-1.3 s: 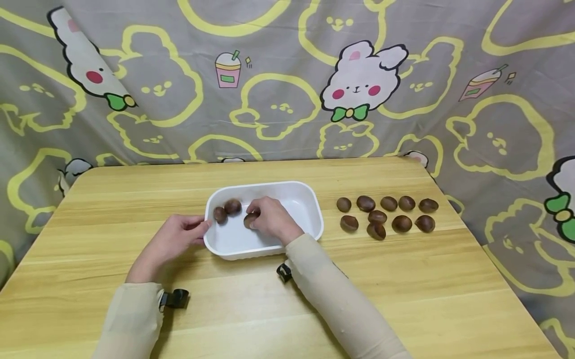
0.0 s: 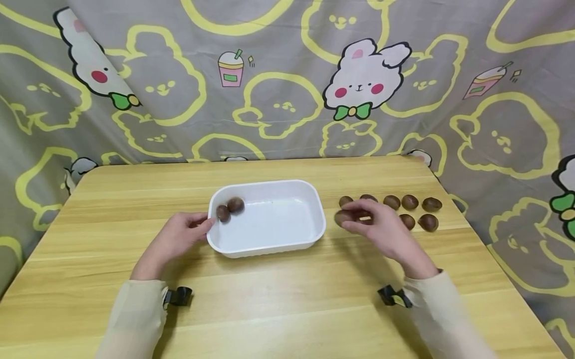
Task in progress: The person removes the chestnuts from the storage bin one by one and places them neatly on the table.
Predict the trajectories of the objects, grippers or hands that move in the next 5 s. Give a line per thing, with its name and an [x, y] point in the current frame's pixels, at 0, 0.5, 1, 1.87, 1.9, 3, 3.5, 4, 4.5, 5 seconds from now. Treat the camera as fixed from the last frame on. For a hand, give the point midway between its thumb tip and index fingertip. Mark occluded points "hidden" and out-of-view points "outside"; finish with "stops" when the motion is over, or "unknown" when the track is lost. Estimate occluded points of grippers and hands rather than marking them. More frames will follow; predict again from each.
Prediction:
brown chestnut: [343, 217] [396, 235] [403, 242] stops
right hand: [343, 217] [397, 233] [406, 242] [405, 234] [403, 230] [242, 199] [235, 206] [234, 210] [240, 214] [243, 212]

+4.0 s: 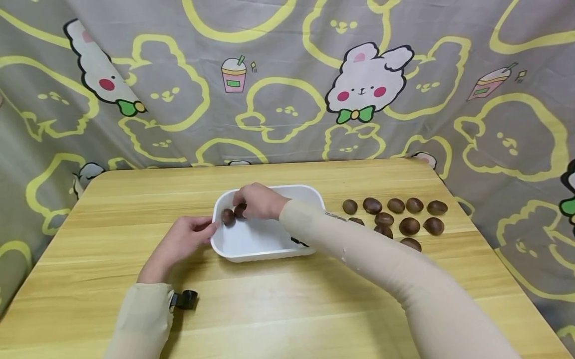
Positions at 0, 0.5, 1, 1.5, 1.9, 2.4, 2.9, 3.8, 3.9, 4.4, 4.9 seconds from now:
brown chestnut: [241, 210] [244, 213] [247, 210] [270, 203] [305, 199] [373, 211] [422, 231] [431, 247] stops
right hand: [237, 214] [243, 218] [246, 215] [268, 205] [306, 199] [374, 209] [425, 228] [432, 246] [432, 246] [432, 244] [419, 223]

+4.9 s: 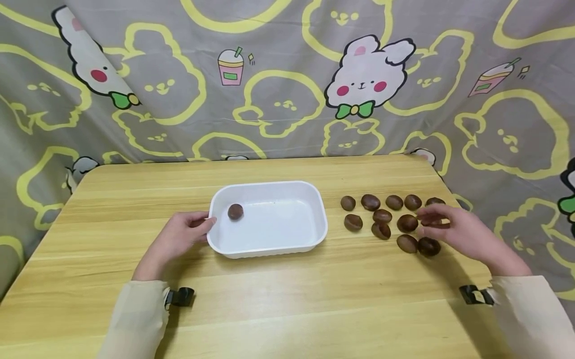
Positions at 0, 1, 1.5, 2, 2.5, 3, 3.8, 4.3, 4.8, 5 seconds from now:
brown chestnut: [235, 211] [235, 211] [235, 211] [236, 211] [233, 217] [232, 219] [245, 208] [291, 188] [359, 204] [367, 221]
right hand: [418, 221] [249, 196] [236, 207] [233, 214] [233, 218] [233, 223] [245, 210] [293, 189] [357, 207] [368, 224]

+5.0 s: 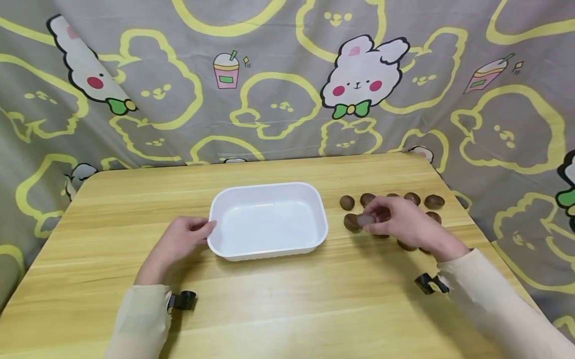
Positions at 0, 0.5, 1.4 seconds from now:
brown chestnut: [366, 220] [361, 242] [364, 244]
right hand: [366, 223] [362, 245] [366, 246]

